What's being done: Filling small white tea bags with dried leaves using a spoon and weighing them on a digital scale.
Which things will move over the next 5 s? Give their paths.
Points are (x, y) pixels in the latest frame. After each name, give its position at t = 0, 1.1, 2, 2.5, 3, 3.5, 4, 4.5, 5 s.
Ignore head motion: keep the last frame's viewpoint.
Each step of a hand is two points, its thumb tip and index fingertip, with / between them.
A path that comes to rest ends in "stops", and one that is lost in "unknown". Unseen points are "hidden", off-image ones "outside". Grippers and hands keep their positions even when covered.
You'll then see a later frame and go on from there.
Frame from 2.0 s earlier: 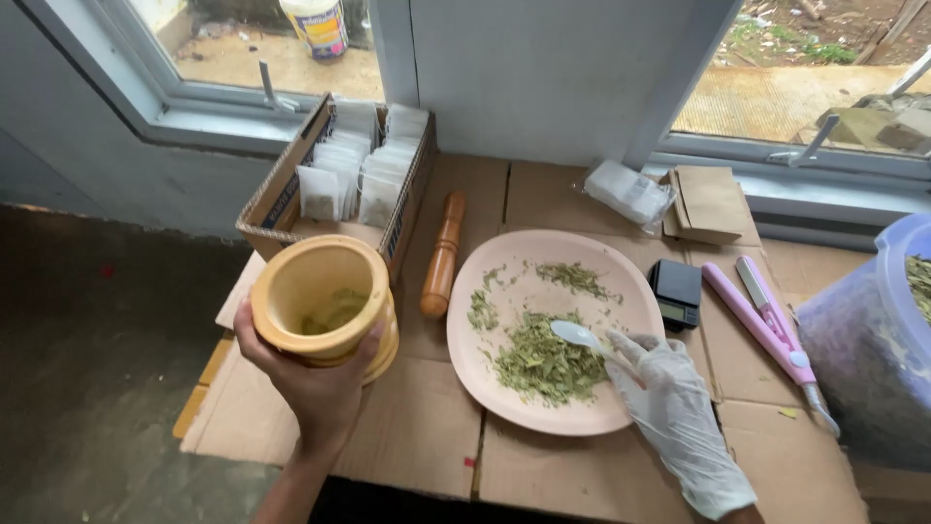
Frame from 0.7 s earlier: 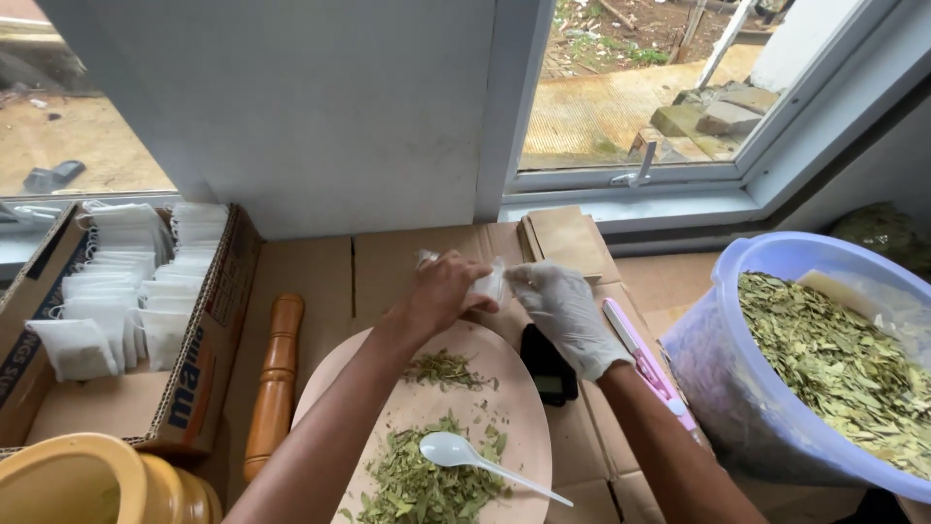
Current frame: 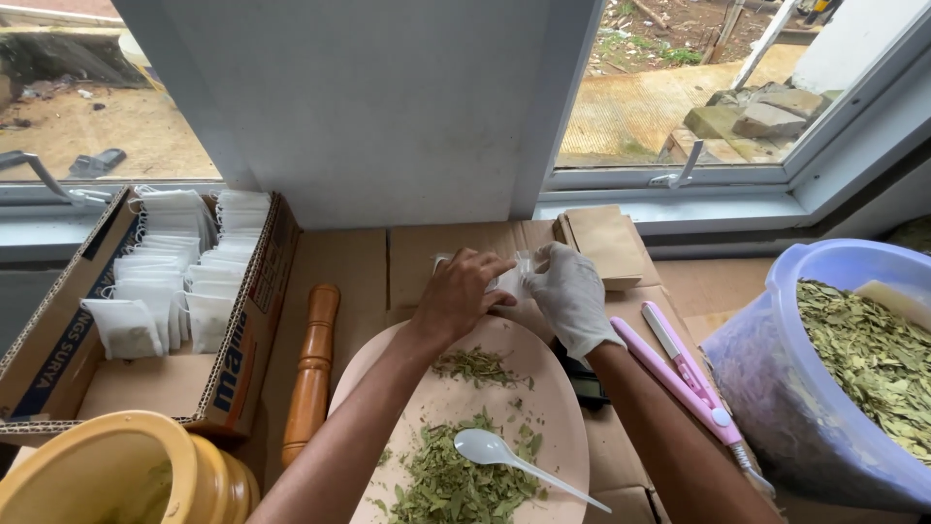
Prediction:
small white tea bag: hidden (446, 463) (441, 440) (460, 434) (473, 433) (469, 437) (449, 417) (447, 436) (448, 449)
clear plastic pack of empty tea bags: (489, 279) (472, 288) stops
left hand: (508, 298)/(514, 267) (465, 433)/(464, 391) (452, 440)/(455, 418) (465, 453)/(464, 438) (470, 454)/(469, 425) (463, 444)/(465, 422) (451, 429)/(451, 414) (458, 438)/(463, 425) (466, 453)/(472, 436)
right hand: (525, 277)/(536, 259) (456, 431)/(467, 374) (461, 426)/(468, 446) (479, 417)/(486, 455) (485, 419)/(477, 433) (482, 424)/(472, 428) (477, 429)/(474, 412) (460, 466)/(449, 439) (459, 459)/(450, 431)

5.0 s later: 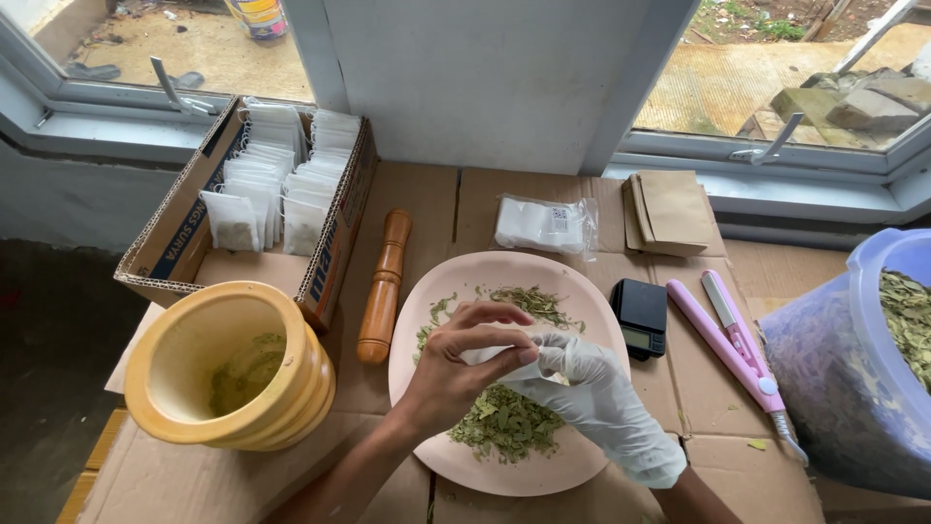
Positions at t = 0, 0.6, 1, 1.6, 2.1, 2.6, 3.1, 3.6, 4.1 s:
white plastic spoon: (562, 384) (562, 384) (562, 384) (562, 384) (562, 384) (540, 358) (560, 311) (530, 362) (542, 368)
small white tea bag: (509, 358) (518, 344) (527, 354) (514, 351) (488, 320) (474, 301) (460, 310) (465, 314) (471, 318)
left hand: (529, 360)/(536, 347) (520, 347)/(526, 322) (532, 352)/(539, 340) (525, 354)/(529, 339) (498, 322)/(498, 307) (482, 298)/(484, 295) (466, 302)/(471, 301) (472, 306)/(476, 304) (477, 312)/(481, 309)
right hand: (515, 372)/(509, 347) (528, 359)/(520, 331) (526, 363)/(515, 350) (517, 375)/(510, 364) (574, 399)/(574, 377) (554, 367)/(546, 354) (589, 431)/(573, 303) (548, 354)/(539, 338) (551, 354)/(552, 347)

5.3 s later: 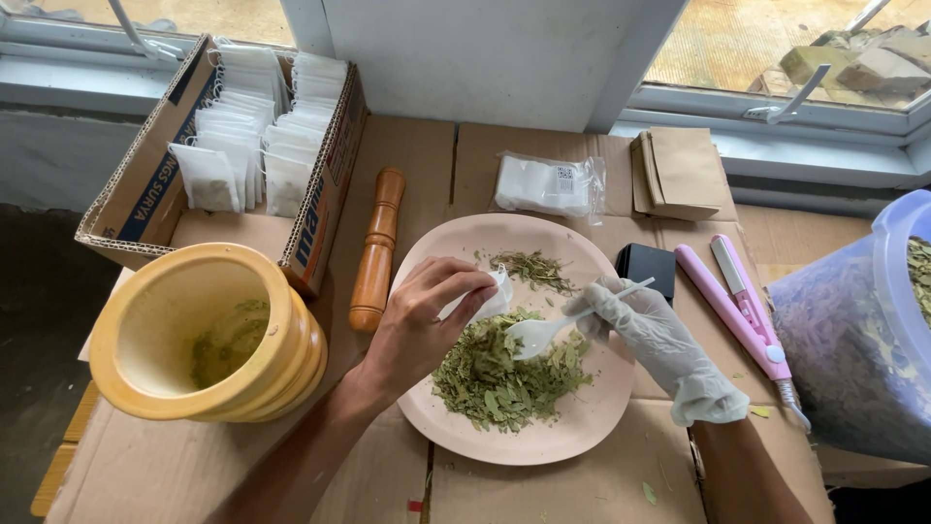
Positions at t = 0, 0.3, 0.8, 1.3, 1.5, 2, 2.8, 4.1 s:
white plastic spoon: (570, 319) (589, 311) (582, 308) (597, 293) (595, 294) (579, 313) (582, 311) (574, 313)
small white tea bag: (484, 295) (483, 294) (483, 295) (493, 304) (497, 306) (507, 312) (514, 322) (497, 304)
left hand: (486, 288)/(497, 287) (484, 288)/(493, 287) (487, 288)/(492, 288) (494, 300)/(504, 299) (498, 306)/(508, 305) (512, 324)/(514, 306) (508, 320)/(517, 311) (489, 302)/(500, 306)
right hand: (582, 290)/(573, 309) (608, 283)/(596, 300) (596, 282)/(580, 303) (617, 269)/(598, 285) (613, 273)/(592, 289) (564, 324)/(551, 314) (570, 320)/(564, 304) (584, 297)/(582, 301)

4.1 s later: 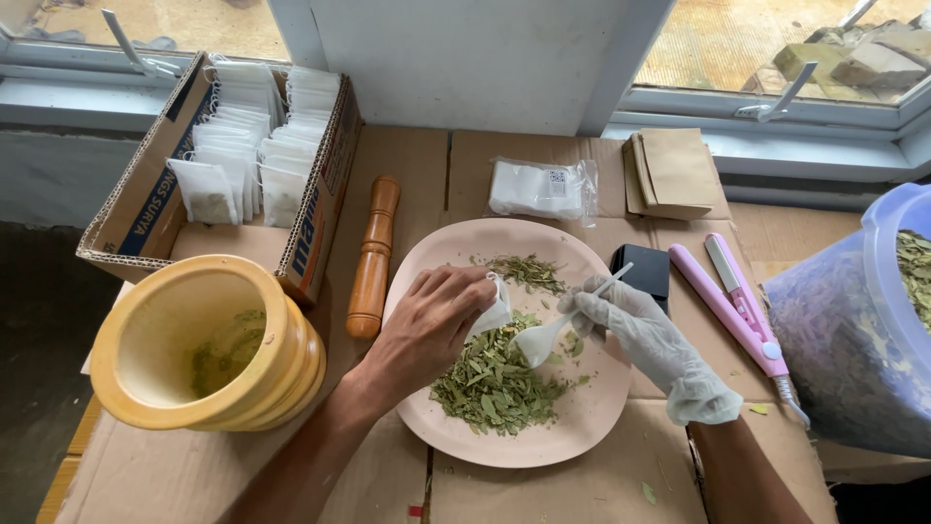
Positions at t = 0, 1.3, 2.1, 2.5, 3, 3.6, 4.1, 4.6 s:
white plastic spoon: (569, 314) (556, 321) (580, 301) (582, 303) (591, 298) (602, 285) (580, 301) (582, 298)
left hand: (483, 305)/(495, 309) (505, 317)/(504, 315) (491, 309)/(508, 302) (493, 314)/(505, 304) (481, 300)/(493, 294) (491, 302)/(490, 296) (500, 320)/(508, 310) (523, 345)/(525, 283)
right hand: (579, 298)/(577, 302) (547, 335)/(534, 319) (586, 298)/(578, 291) (585, 293)/(576, 290) (598, 286)/(592, 279) (633, 268)/(608, 267) (581, 296)/(569, 289) (587, 293)/(575, 286)

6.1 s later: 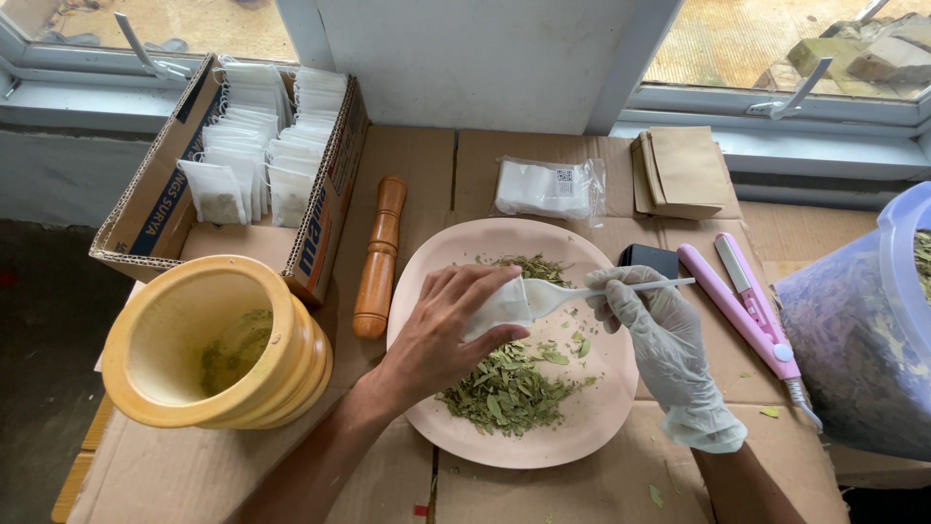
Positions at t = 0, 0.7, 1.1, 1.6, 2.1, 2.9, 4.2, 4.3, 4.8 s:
white plastic spoon: (599, 291) (611, 287) (580, 295) (602, 287) (601, 286) (557, 311) (561, 318) (548, 329) (607, 282)
small white tea bag: (502, 307) (511, 301) (489, 289) (491, 298) (502, 306) (513, 314) (488, 296) stops
left hand: (520, 338)/(521, 268) (518, 329)/(524, 278) (499, 319)/(497, 253) (504, 323)/(507, 271) (517, 332)/(521, 276) (525, 340)/(529, 290) (504, 317)/(506, 272) (504, 318)/(507, 272) (507, 326)/(500, 249)
right hand: (609, 285)/(595, 277) (617, 281)/(607, 276) (582, 285)/(573, 282) (628, 274)/(604, 274) (622, 277)/(601, 273) (566, 320)/(555, 304) (569, 302)/(557, 315) (555, 309)/(548, 333) (639, 266)/(610, 263)

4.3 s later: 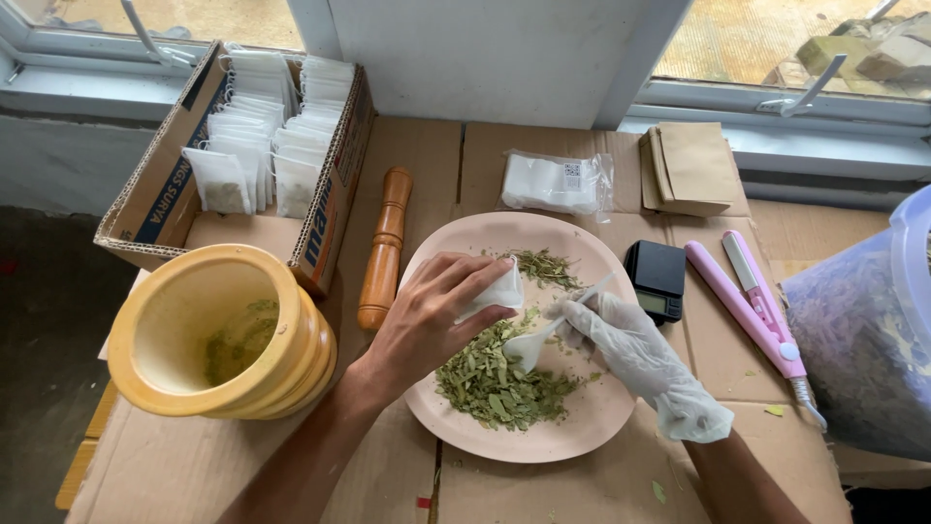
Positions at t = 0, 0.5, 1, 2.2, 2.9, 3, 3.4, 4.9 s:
white plastic spoon: (553, 325) (614, 278) (597, 286) (527, 349) (577, 323) (571, 320) (593, 300) (594, 292)
left hand: (510, 312)/(514, 266) (513, 321)/(507, 243) (521, 333)/(519, 255) (503, 310)/(498, 253) (507, 315)/(508, 267) (508, 318)/(509, 269) (509, 322)/(511, 272) (520, 338)/(521, 273)
right hand: (561, 305)/(552, 328) (646, 263)/(617, 259) (607, 282)/(591, 272) (543, 339)/(523, 338) (577, 305)/(571, 319) (578, 304)/(567, 319) (601, 282)/(592, 293) (599, 287)/(591, 276)

